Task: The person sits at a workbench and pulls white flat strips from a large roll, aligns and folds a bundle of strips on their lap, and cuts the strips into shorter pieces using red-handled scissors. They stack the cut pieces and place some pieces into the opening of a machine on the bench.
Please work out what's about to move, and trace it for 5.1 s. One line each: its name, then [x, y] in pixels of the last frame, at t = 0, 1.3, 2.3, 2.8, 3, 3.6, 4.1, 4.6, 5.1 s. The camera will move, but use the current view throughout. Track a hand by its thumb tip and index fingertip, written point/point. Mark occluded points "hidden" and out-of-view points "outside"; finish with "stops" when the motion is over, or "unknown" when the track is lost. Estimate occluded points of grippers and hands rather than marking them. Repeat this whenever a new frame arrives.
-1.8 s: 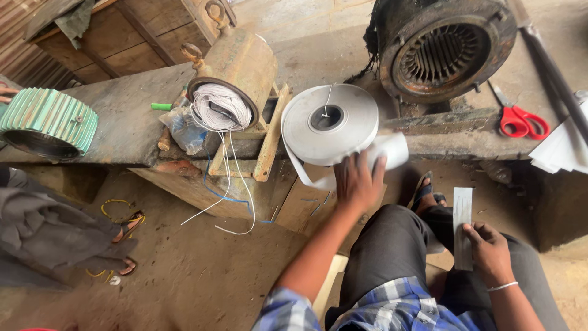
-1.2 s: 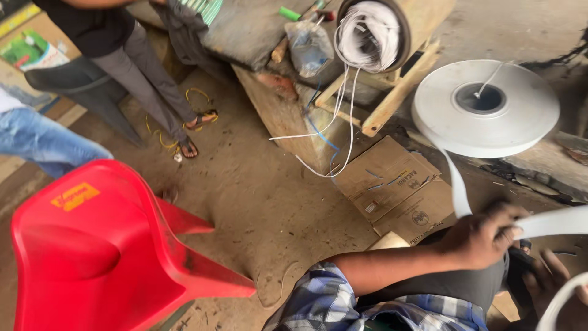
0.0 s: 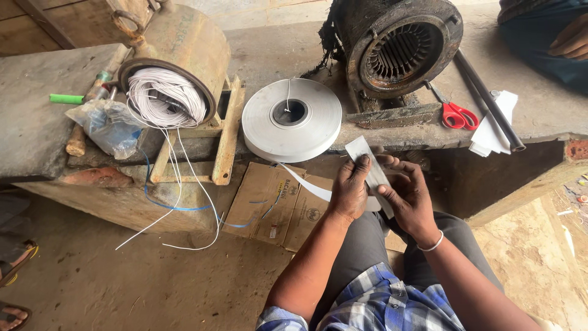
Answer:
red-handled scissors: [452, 111] [452, 111] [452, 111] [452, 111] [452, 111] [445, 109] [405, 203] [358, 208] [355, 200]
smudged grey-white strip: [371, 175] [365, 191] [296, 171] [297, 167] [288, 161] [291, 166] [297, 168] [302, 170] [305, 171]
left hand: [366, 157]/[380, 149] [377, 166]/[381, 164] [256, 153]/[264, 150] [334, 165]/[332, 152] [331, 166]/[327, 154] [317, 161]/[311, 150] [326, 159]/[319, 150] [334, 161]/[327, 152] [340, 163]/[332, 153]
right hand: [381, 188]/[394, 169] [365, 189]/[361, 142] [342, 178]/[339, 175] [342, 160]/[339, 158] [346, 162]/[341, 155] [444, 118]/[457, 119] [401, 227]/[392, 217] [365, 228]/[349, 228] [363, 217]/[353, 226]

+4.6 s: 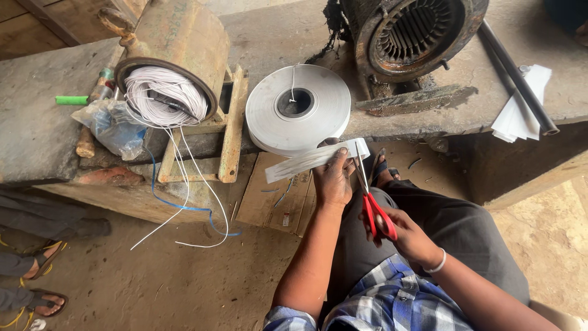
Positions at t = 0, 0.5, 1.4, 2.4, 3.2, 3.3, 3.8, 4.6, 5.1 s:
red-handled scissors: [370, 200] [367, 192] [367, 192] [559, 125] [575, 95] stops
smudged grey-white strip: [311, 161] [314, 162] [307, 163] [326, 167] [369, 187] [374, 187] [383, 183] [400, 188] hidden
bundle of cut white strips: [522, 105] [522, 105] [522, 105] [522, 105] [522, 105] [522, 105] [517, 114] [394, 193] [410, 208]
left hand: [344, 151]/[337, 142] [351, 152]/[342, 142] [351, 152]/[344, 144] [373, 169]/[365, 155] [387, 212]/[392, 200] [388, 202]/[392, 199] [382, 185]/[393, 183] [399, 201]/[412, 208] [416, 230]/[415, 227]
right hand: [378, 220]/[362, 219] [376, 208]/[366, 217] [375, 211]/[366, 216] [559, 148]/[577, 143] [531, 140]/[514, 142] [528, 128]/[511, 139] [506, 138]/[502, 134] [409, 228]/[407, 217] [410, 217]/[416, 223]

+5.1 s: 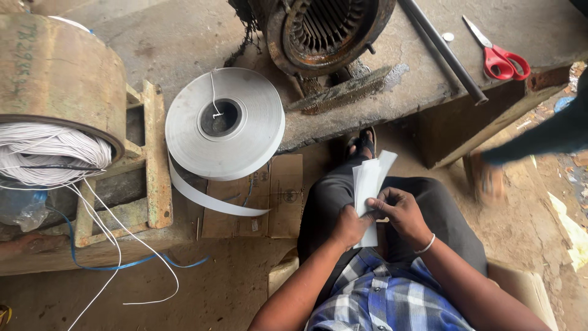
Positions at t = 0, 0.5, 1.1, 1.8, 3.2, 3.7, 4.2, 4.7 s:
bundle of cut white strips: [367, 200] [359, 197] [344, 181] [342, 182] [324, 168] stops
short white strip: [383, 173] [384, 186] [381, 217] [376, 199] [352, 41] [348, 38] [350, 42] [346, 39]
left hand: [379, 213]/[377, 208] [372, 200]/[373, 206] [359, 197]/[359, 190] [369, 200]/[363, 188] [335, 168]/[348, 167] stops
right hand: [371, 201]/[377, 205] [378, 194]/[371, 194] [375, 214]/[388, 211] [369, 209]/[370, 196] [356, 66]/[343, 43] [366, 65]/[345, 38] [351, 66]/[366, 27] [355, 53]/[358, 56]

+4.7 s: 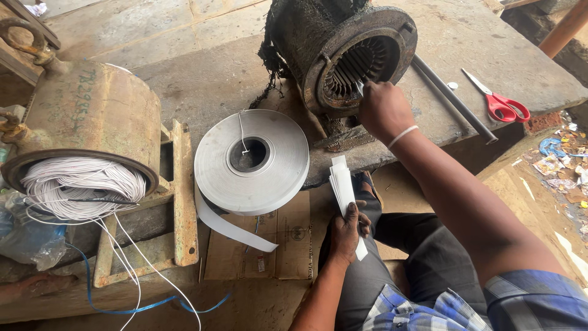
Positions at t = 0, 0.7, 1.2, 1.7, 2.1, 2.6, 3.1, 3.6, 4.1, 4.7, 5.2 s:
bundle of cut white strips: [346, 203] [348, 205] [345, 205] [342, 210] [344, 211] [347, 210] [353, 214] [358, 213] [361, 216] [358, 213] [343, 215]
short white strip: hidden hidden hidden hidden hidden hidden [367, 200] [375, 202] [377, 204] [405, 200] [412, 215]
left hand: [352, 203]/[364, 206] [353, 205]/[365, 208] [350, 206]/[362, 209] [341, 206]/[356, 207] [344, 207]/[355, 211] [349, 206]/[361, 208] [367, 214]/[367, 210] [365, 211]/[372, 213] [363, 210]/[378, 211] [358, 207]/[372, 206] [367, 216]/[367, 210]
right hand: [368, 98]/[370, 100] [358, 92]/[365, 99] [354, 96]/[362, 99] [352, 100]/[359, 101] [361, 94]/[364, 90] [366, 90]/[371, 87] [364, 200]/[368, 205] [370, 197]/[377, 199] [380, 195]/[377, 196] [407, 185]/[401, 180] [395, 214]/[401, 212]

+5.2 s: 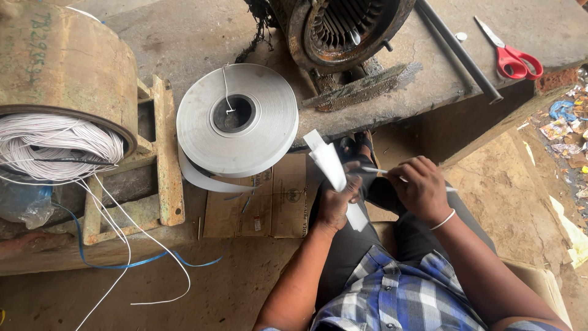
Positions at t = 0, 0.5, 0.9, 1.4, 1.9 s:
bundle of cut white strips: [335, 178] [349, 181] [335, 173] [332, 173] [339, 171]
short white strip: [404, 178] [385, 187] [369, 181] [379, 80] [373, 34]
left hand: [358, 179]/[359, 173] [365, 187]/[361, 179] [359, 180]/[354, 168] [336, 163]/[348, 158] [344, 162]/[359, 162]
right hand: [387, 177]/[394, 175] [374, 198]/[377, 185] [372, 203]/[366, 189] [387, 117]/[377, 90] [390, 54]/[370, 37]

